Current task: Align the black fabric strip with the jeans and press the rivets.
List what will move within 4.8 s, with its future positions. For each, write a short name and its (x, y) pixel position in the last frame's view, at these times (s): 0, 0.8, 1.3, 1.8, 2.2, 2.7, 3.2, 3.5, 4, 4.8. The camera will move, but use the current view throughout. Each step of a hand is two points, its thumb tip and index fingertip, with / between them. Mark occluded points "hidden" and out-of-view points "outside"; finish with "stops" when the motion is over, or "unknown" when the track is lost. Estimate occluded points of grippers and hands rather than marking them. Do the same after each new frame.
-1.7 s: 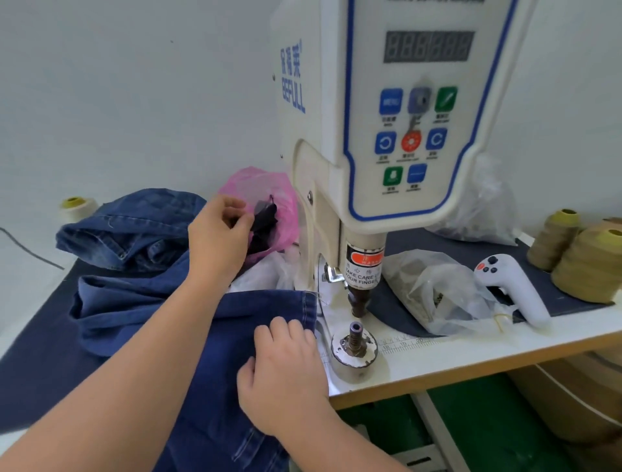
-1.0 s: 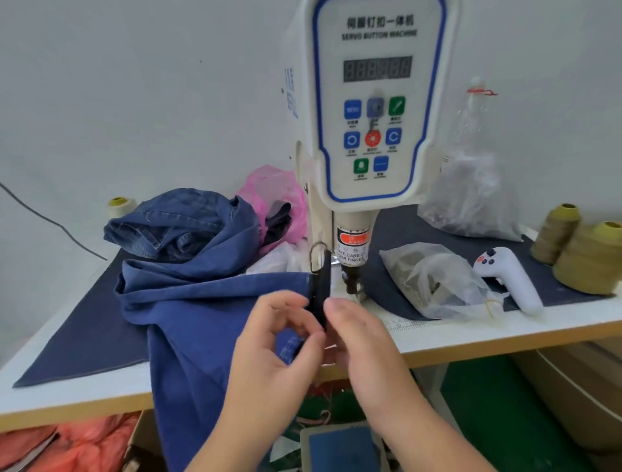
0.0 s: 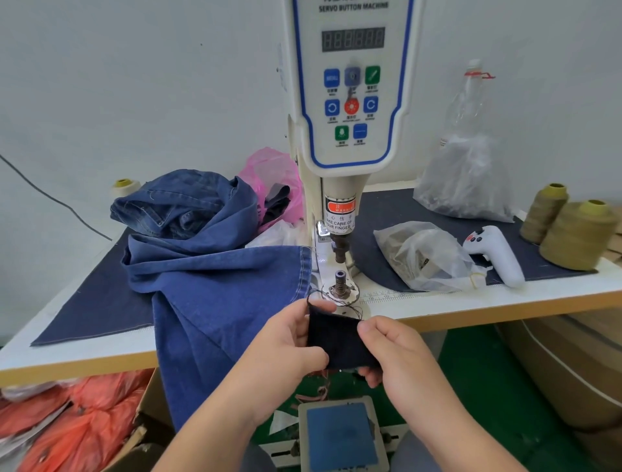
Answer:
black fabric strip: (338, 341) (343, 343) (407, 274) (369, 265) stops
small white plastic bag: (279, 236) (279, 236) (279, 236) (279, 236) (272, 248) (274, 243) (275, 245) (275, 242) (280, 241) (282, 239)
left hand: (326, 363)/(343, 318) (343, 317)/(346, 327) (358, 285)/(354, 277) (272, 268)/(280, 252) (275, 263)/(271, 277) (269, 259)/(277, 263) (269, 262)/(267, 262) (269, 255)/(272, 260) (272, 249)/(273, 261) (269, 249)/(271, 244)
right hand: (360, 323)/(354, 352) (393, 314)/(401, 303) (409, 288)/(404, 289) (377, 270)/(380, 249) (440, 264)/(430, 273) (423, 265)/(422, 277) stops

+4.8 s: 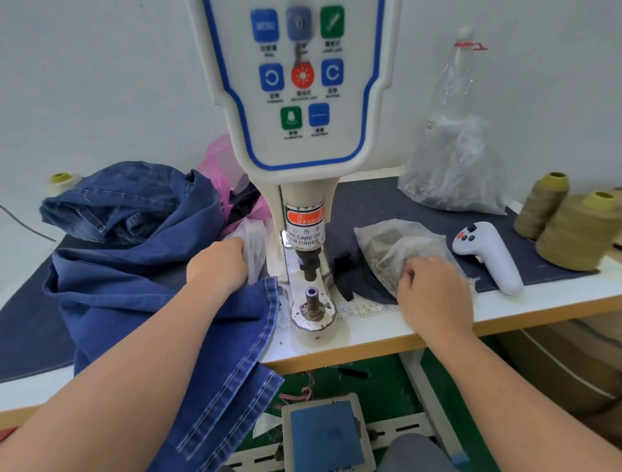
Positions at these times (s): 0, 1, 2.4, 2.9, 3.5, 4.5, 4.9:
small white plastic bag: (249, 241) (231, 254) stops
small metal rivet cap: hidden (305, 277) (308, 286) (230, 269) hidden hidden hidden
left hand: (233, 254)/(236, 248) (309, 276)/(295, 303) (306, 287)/(314, 294) (242, 265)/(251, 268) (247, 278)/(251, 283) stops
right hand: (411, 269)/(409, 284) (414, 271)/(412, 286) (414, 270)/(413, 284) (418, 262)/(415, 279) (414, 263)/(408, 275) (313, 288)/(312, 272) (314, 284)/(316, 270)

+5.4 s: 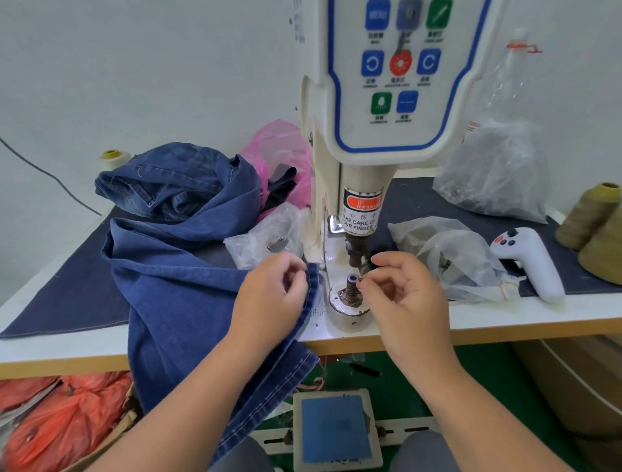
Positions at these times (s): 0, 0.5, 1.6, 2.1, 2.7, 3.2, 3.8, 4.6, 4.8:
black fabric strip: (381, 244) (381, 244) (381, 244) (381, 244) (381, 244) (384, 275) (452, 277) (378, 354) (358, 360)
small metal rivet cap: hidden (346, 284) (353, 265) (354, 265) (354, 265) hidden hidden hidden hidden
left hand: (301, 271)/(309, 276) (349, 281)/(349, 302) (353, 273)/(348, 269) (350, 277)/(355, 270) (352, 280)/(355, 269) (342, 281)/(356, 272) (367, 288)/(371, 287) (302, 299)/(309, 299) (285, 297)/(325, 279)
right hand: (357, 278)/(365, 262) (352, 292)/(351, 265) (375, 309)/(379, 281) (385, 316)/(385, 291) (392, 282)/(384, 267) (383, 279)/(374, 259) (448, 235)/(435, 224) (359, 298)/(347, 303) (354, 306)/(343, 311)

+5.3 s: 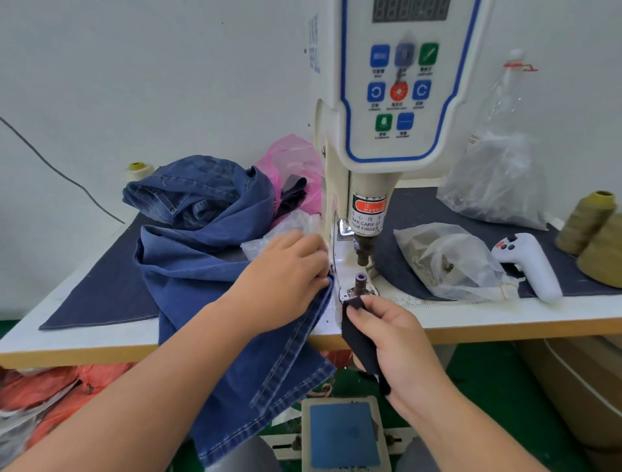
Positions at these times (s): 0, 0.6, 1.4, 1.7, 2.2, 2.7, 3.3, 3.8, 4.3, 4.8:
blue denim jeans: (199, 272) (210, 275) (212, 277) (208, 278) (212, 283) stops
black fabric strip: (360, 336) (373, 302) (378, 302) (402, 295) (357, 315) (361, 304) (363, 304) (368, 306) (364, 305) (362, 306)
left hand: (325, 278)/(315, 279) (306, 269)/(296, 270) (330, 319)/(324, 314) (355, 296)/(342, 295) (339, 301)/(361, 306) (361, 288)/(359, 301) (347, 272)/(349, 279) (365, 294)/(369, 287) (352, 298)/(365, 289) (345, 272)/(355, 282)
right hand: (343, 310)/(335, 309) (356, 307)/(351, 322) (358, 305)/(353, 322) (363, 308)/(376, 298) (345, 325)/(345, 322) (339, 307)/(348, 314) (363, 319)/(358, 321) (359, 321)/(370, 331) (365, 322)/(362, 311) (380, 310)/(374, 320)

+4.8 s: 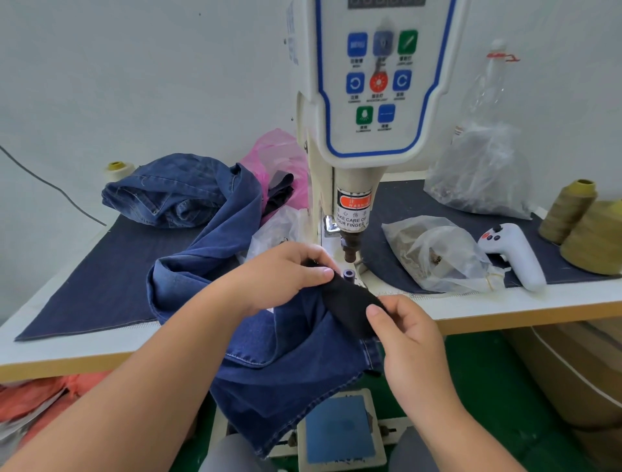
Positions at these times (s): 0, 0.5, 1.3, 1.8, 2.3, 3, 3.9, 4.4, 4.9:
blue denim jeans: (194, 282) (195, 284) (202, 279) (209, 285) (215, 286) (223, 284) (226, 286) stops
black fabric strip: (349, 304) (349, 315) (364, 295) (361, 293) (372, 289) (369, 276) stops
left hand: (332, 270)/(342, 279) (329, 284)/(352, 290) (345, 301)/(317, 298) (339, 275)/(334, 293) (348, 276)/(350, 285) (334, 268)/(338, 275) (336, 275)/(334, 282) stops
right hand: (368, 306)/(362, 317) (346, 339)/(353, 316) (368, 308)/(357, 300) (370, 307)/(364, 301) (390, 305)/(369, 300) (374, 274)/(372, 280) (396, 276)/(391, 274) (395, 275)/(391, 275) (399, 276)/(395, 269)

